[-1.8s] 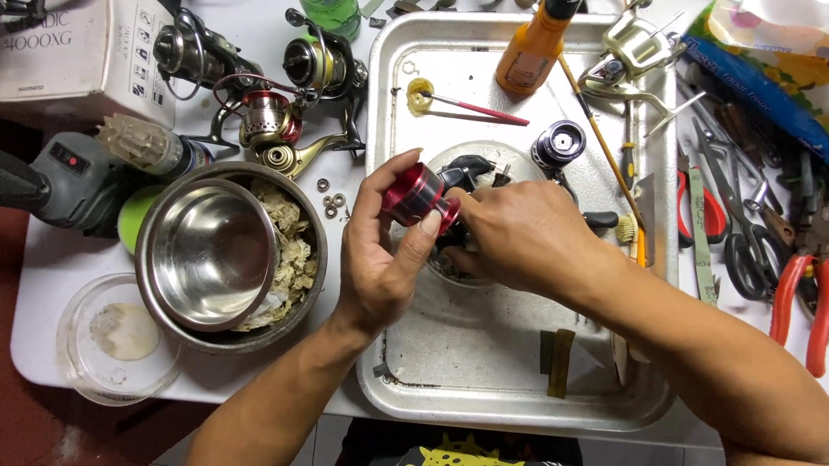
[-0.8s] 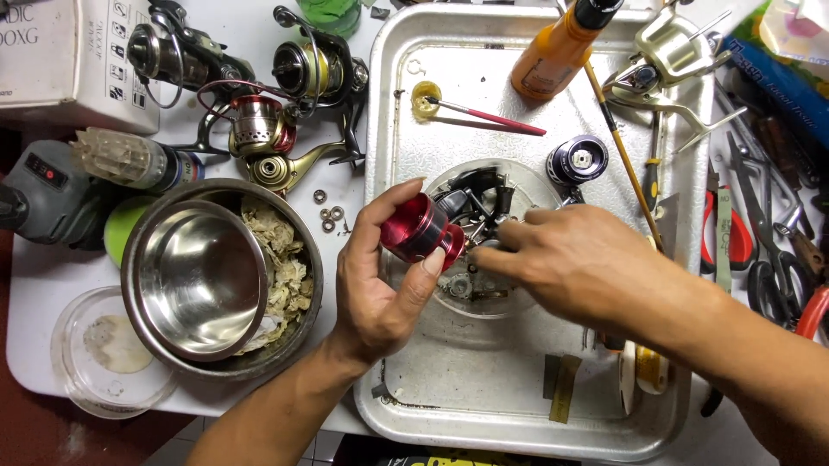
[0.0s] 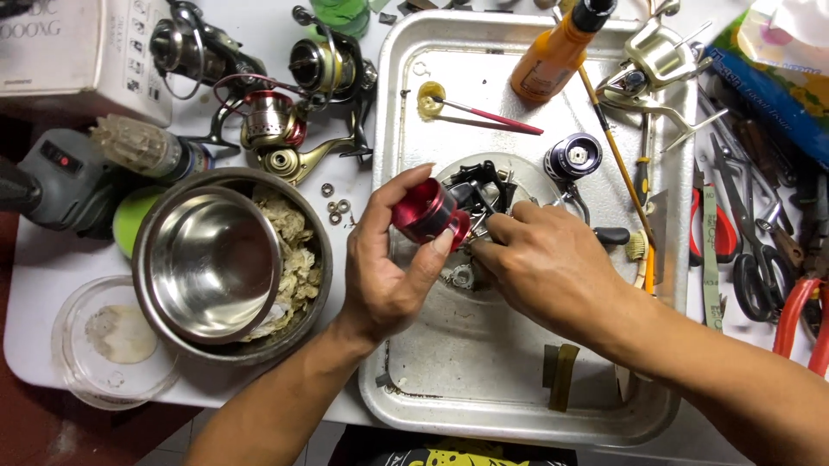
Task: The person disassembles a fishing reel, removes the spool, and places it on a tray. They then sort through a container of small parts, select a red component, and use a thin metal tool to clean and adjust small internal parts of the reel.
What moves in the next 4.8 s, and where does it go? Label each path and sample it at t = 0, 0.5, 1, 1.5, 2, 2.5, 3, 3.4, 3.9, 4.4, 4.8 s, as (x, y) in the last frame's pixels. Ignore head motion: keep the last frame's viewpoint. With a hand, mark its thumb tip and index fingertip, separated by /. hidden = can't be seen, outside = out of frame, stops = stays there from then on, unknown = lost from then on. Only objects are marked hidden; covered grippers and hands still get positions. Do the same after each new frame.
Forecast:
red reel spool: (430, 215) (433, 223) (443, 228) (484, 246) (510, 252) (510, 252) (505, 264) (332, 344) outside (65, 387) (83, 367)
clear plastic tub of reel parts: (492, 223) (492, 223) (492, 223) (492, 223) (492, 223) (493, 224) (494, 229) (326, 276) outside (58, 387) (73, 367)
tiny metal ring part: hidden hidden hidden (583, 249) (587, 260) (583, 268) (646, 256) (631, 260) (534, 260) (524, 255) (551, 249)
left hand: (443, 238)/(424, 172) (446, 252)/(429, 183) (455, 255)/(435, 186) (494, 276)/(499, 211) (467, 266)/(476, 194) (448, 286)/(440, 188) (428, 278)/(425, 186) (223, 398)/(164, 270) outside (31, 458)/outside (51, 429)/outside
right hand: (486, 256)/(489, 253) (477, 255)/(488, 260) (486, 260)/(485, 255) (595, 255)/(594, 247) (598, 262)/(596, 257) (590, 269)/(587, 263) (652, 256)/(647, 249) (645, 257)/(638, 251) (540, 264)/(546, 257) (530, 263)/(535, 251) (558, 254)/(558, 254)

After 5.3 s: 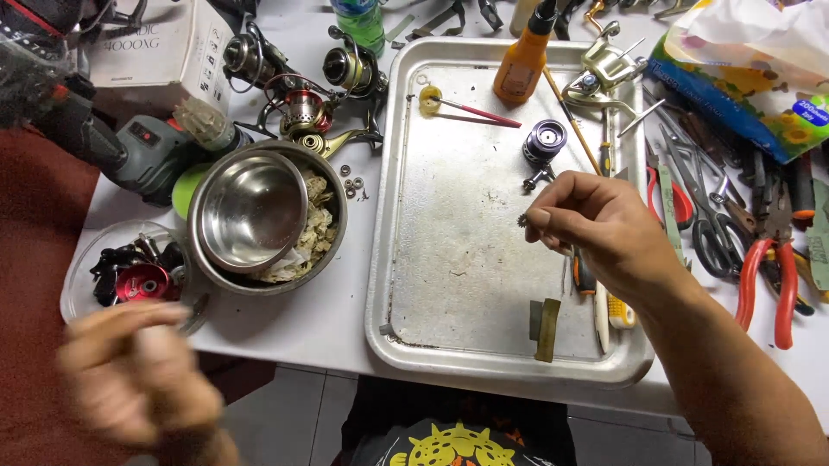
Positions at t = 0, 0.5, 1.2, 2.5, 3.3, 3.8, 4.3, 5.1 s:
tiny metal ring part: (523, 220) (535, 192) (475, 189) (480, 174) (469, 167) (471, 176) (473, 178) (479, 179)
needle file with black and yellow handle: (606, 144) (606, 144) (606, 144) (607, 148) (717, 162) (592, 186) (582, 193) (571, 197)
left hand: (137, 353)/(145, 310) (538, 197)/(538, 202) (472, 199)/(462, 209) (481, 175)/(475, 160) (461, 172)/(475, 160) (465, 180)/(474, 164) (469, 184)/(475, 167) (474, 189)/(482, 170)
right hand: (533, 215)/(537, 219) (542, 190)/(537, 186) (615, 136)/(623, 151) (614, 154)/(625, 159) (721, 167)/(742, 168) (638, 183)/(625, 165) (616, 186)/(601, 171) (589, 212)/(570, 189)

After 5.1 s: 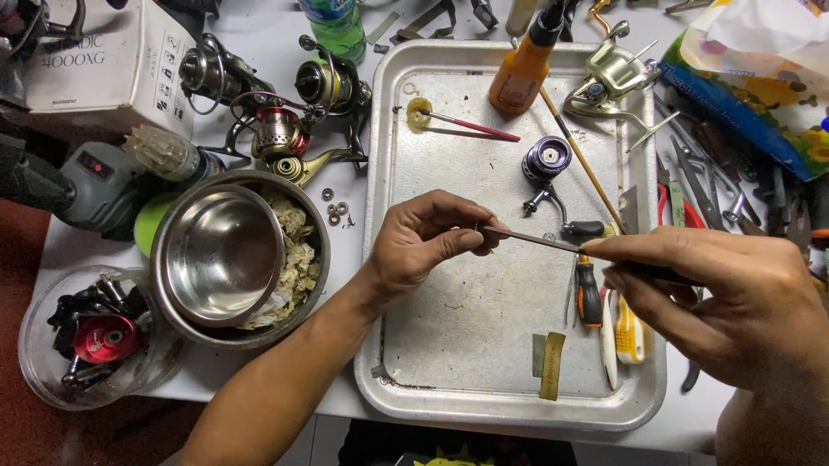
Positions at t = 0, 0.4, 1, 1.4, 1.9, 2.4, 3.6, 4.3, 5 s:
needle file with black and yellow handle: (587, 252) (583, 252) (584, 255) (583, 257) (581, 253) (578, 249) (570, 258) (565, 263) (585, 268)
right hand: (611, 280)/(589, 252) (596, 269)/(581, 248) (603, 271)/(585, 248) (604, 275)/(583, 251) (601, 272)/(578, 246) (593, 266)/(571, 244) (598, 282)/(562, 251) (593, 288)/(554, 255) (620, 293)/(577, 261)

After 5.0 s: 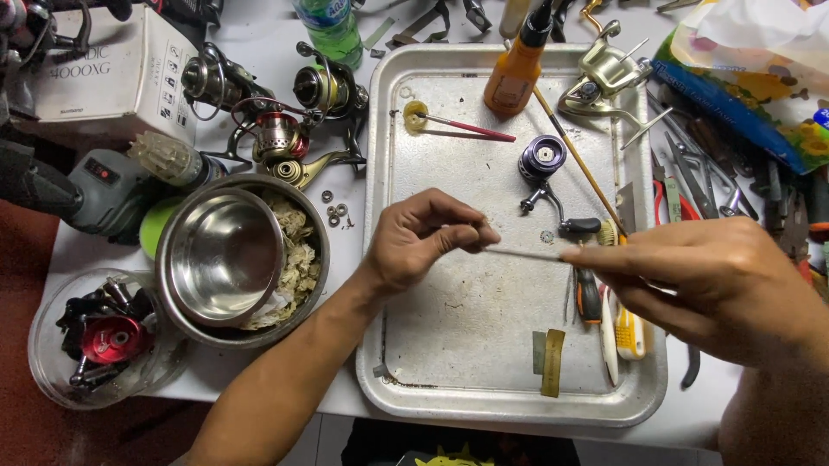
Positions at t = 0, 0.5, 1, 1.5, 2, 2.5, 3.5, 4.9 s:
tiny metal ring part: (478, 227) (469, 232) (474, 234) (484, 237) (476, 236) (479, 234) (496, 245) (477, 242)
left hand: (472, 235)/(477, 218) (459, 241)/(473, 226) (470, 244)/(476, 228) (479, 245)/(481, 228) (468, 247)/(479, 229) (477, 246)/(481, 230) (491, 255)/(498, 240) (475, 253)/(480, 235)
right hand: (611, 284)/(568, 253) (597, 290)/(561, 254) (589, 291)/(554, 256) (600, 289)/(560, 252) (616, 300)/(578, 261) (588, 287)/(555, 251) (615, 278)/(574, 252) (602, 290)/(571, 253)

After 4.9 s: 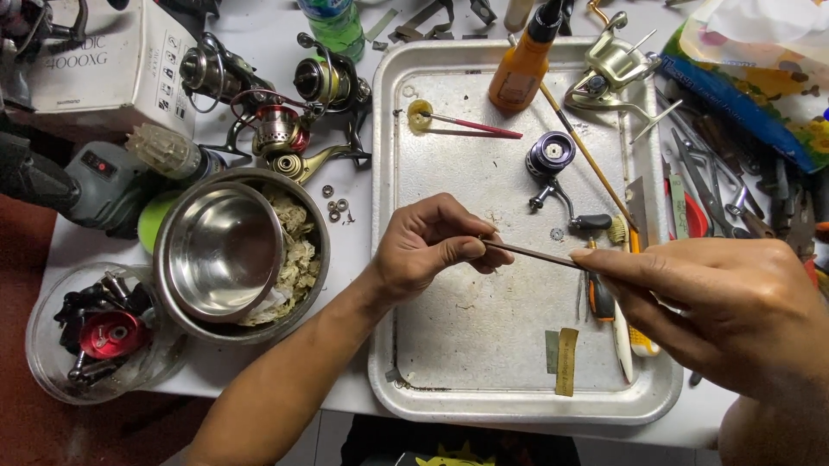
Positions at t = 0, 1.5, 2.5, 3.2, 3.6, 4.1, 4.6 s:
needle file with black and yellow handle: (582, 267) (583, 267) (584, 262) (623, 214) (522, 265) (509, 272) (509, 272)
dark purple reel spool: (551, 154) (551, 154) (551, 154) (551, 154) (551, 154) (546, 159) (523, 218)
left hand: (480, 251)/(485, 233) (478, 250)/(483, 233) (479, 249)/(484, 232) (484, 242)/(491, 223) (479, 225)/(479, 217) (450, 217)/(457, 218) (504, 256)/(488, 182)
right hand: (611, 290)/(579, 252) (609, 287)/(578, 256) (612, 286)/(583, 254) (637, 222)/(620, 207) (522, 272)/(530, 265) (541, 174)/(545, 119) (545, 207)/(523, 180)

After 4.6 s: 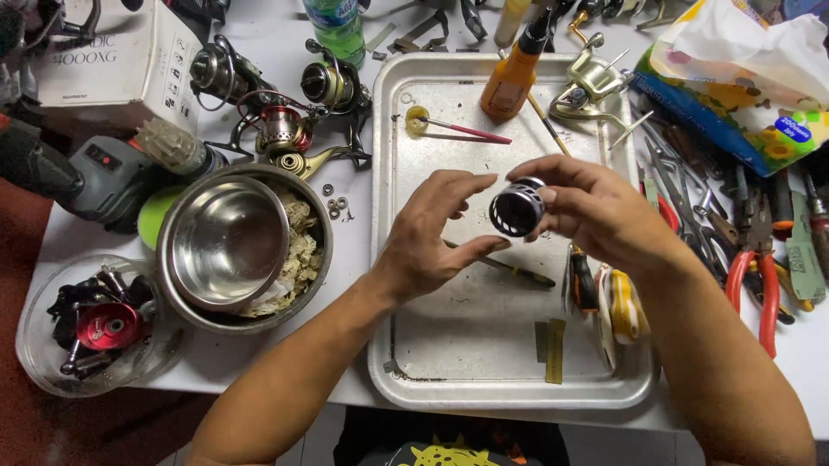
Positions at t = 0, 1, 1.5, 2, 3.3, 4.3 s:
dark purple reel spool: (518, 208) (502, 215) (451, 173) (457, 185) (467, 200) (487, 217)
left hand: (501, 242)/(487, 174) (498, 251)/(499, 200) (457, 201)/(441, 149) (460, 221)/(451, 159) (483, 232)/(475, 182) (487, 249)/(487, 196)
right hand: (538, 197)/(517, 174) (550, 234)/(549, 220) (457, 212)/(466, 204) (494, 207)/(486, 191) (470, 202)/(480, 197) (533, 254)/(521, 252)

